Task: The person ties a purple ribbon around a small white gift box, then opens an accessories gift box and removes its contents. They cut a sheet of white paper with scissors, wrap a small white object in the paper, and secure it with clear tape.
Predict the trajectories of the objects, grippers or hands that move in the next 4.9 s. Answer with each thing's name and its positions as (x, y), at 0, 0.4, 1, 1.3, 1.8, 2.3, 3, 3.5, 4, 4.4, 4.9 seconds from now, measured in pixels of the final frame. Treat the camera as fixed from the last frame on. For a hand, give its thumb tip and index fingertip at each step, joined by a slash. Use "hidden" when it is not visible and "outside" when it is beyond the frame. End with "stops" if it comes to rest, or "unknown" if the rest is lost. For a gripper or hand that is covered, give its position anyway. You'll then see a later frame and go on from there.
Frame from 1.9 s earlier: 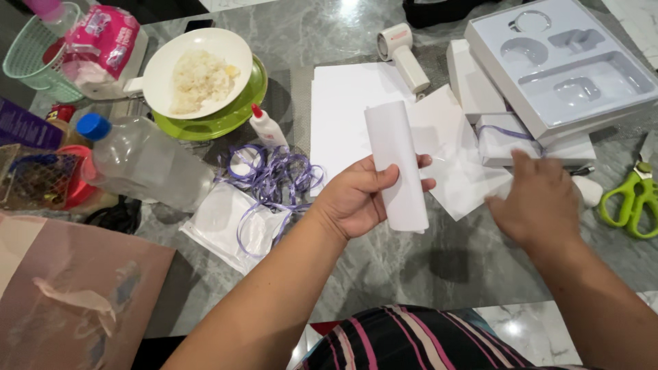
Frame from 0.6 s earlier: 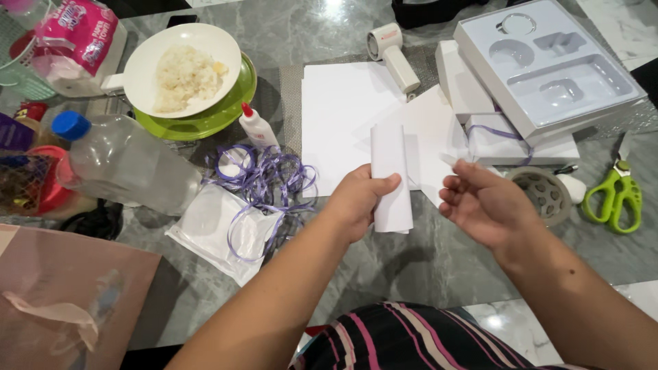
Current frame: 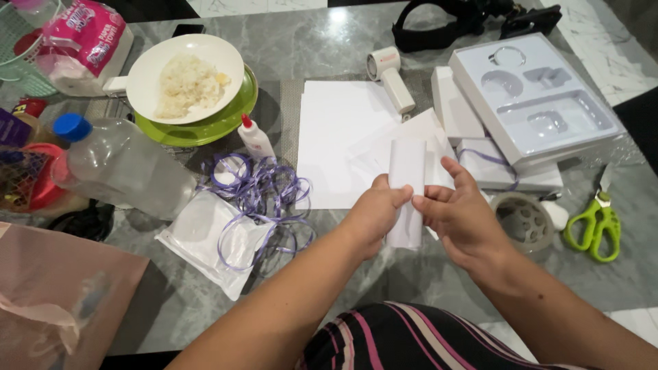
small object wrapped in white paper: (406, 193) (442, 172) (450, 144) (448, 165) (455, 175) (455, 176) (434, 184) (415, 144) (428, 143) (424, 154) (426, 190)
piece of clear tape: (439, 154) (473, 114) (455, 121) (471, 137) (453, 162) (447, 170) hidden hidden hidden hidden hidden
left hand: (408, 186)/(407, 182) (443, 171)/(435, 158) (436, 141)/(427, 134) (430, 163)/(424, 147) (440, 173)/(436, 155) (440, 172)/(437, 155) (414, 175)/(409, 149) (423, 132)/(404, 126) (423, 138)/(420, 116) (428, 141)/(418, 133) (400, 176)/(385, 146)
right hand: (418, 200)/(444, 162) (448, 177)/(479, 120) (457, 162)/(467, 115) (482, 143)/(474, 139) (463, 168)/(467, 170) (451, 181)/(458, 173) (430, 174)/(419, 168) (422, 133)/(409, 133) (439, 127)/(409, 139) (431, 148)/(420, 138) (454, 190)/(447, 175)

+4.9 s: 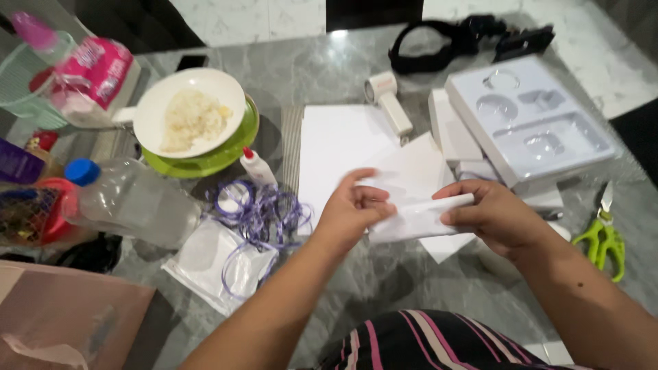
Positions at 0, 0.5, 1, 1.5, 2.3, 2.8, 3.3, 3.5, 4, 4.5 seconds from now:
small object wrapped in white paper: (419, 219) (403, 223) (408, 226) (417, 228) (416, 221) (418, 207) (414, 212) (409, 192) (425, 197) (431, 207)
left hand: (391, 207)/(377, 175) (409, 234)/(392, 212) (403, 213)/(386, 197) (412, 209)/(409, 205) (411, 199)/(404, 201) (424, 227)/(409, 194) (414, 229)/(397, 186) (420, 203)/(391, 169) (428, 214)/(413, 179) (432, 226)/(423, 189)
right hand: (447, 218)/(441, 203) (433, 213)/(442, 194) (426, 210)/(426, 196) (430, 212)/(416, 205) (430, 201)/(420, 201) (439, 185)/(426, 183) (459, 177)/(462, 167) (454, 184)/(454, 185) (465, 166)/(463, 151) (467, 168)/(464, 175)

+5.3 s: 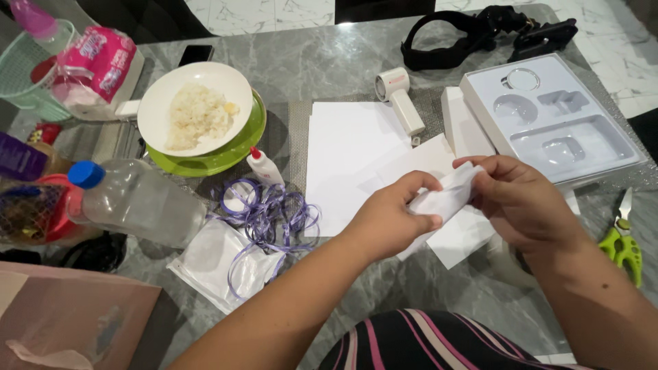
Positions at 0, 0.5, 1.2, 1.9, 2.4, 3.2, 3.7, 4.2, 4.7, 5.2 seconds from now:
small object wrapped in white paper: (437, 208) (433, 196) (432, 218) (431, 215) (430, 225) (412, 235) (409, 242) (421, 234) (416, 224) (424, 233)
left hand: (439, 225)/(438, 195) (439, 203)/(426, 175) (436, 198)/(427, 200) (449, 234)/(431, 205) (442, 234)/(437, 222) (421, 214)/(440, 241) (422, 245)/(427, 250) (410, 245)/(433, 164) (408, 241)/(399, 170) (441, 228)/(466, 223)
right hand: (482, 174)/(467, 168) (458, 194)/(457, 185) (452, 203)/(451, 206) (450, 203)/(436, 191) (448, 216)/(447, 186) (454, 259)/(432, 208) (432, 240)/(422, 212) (426, 246)/(431, 243) (445, 238)/(429, 187) (469, 224)/(440, 190)

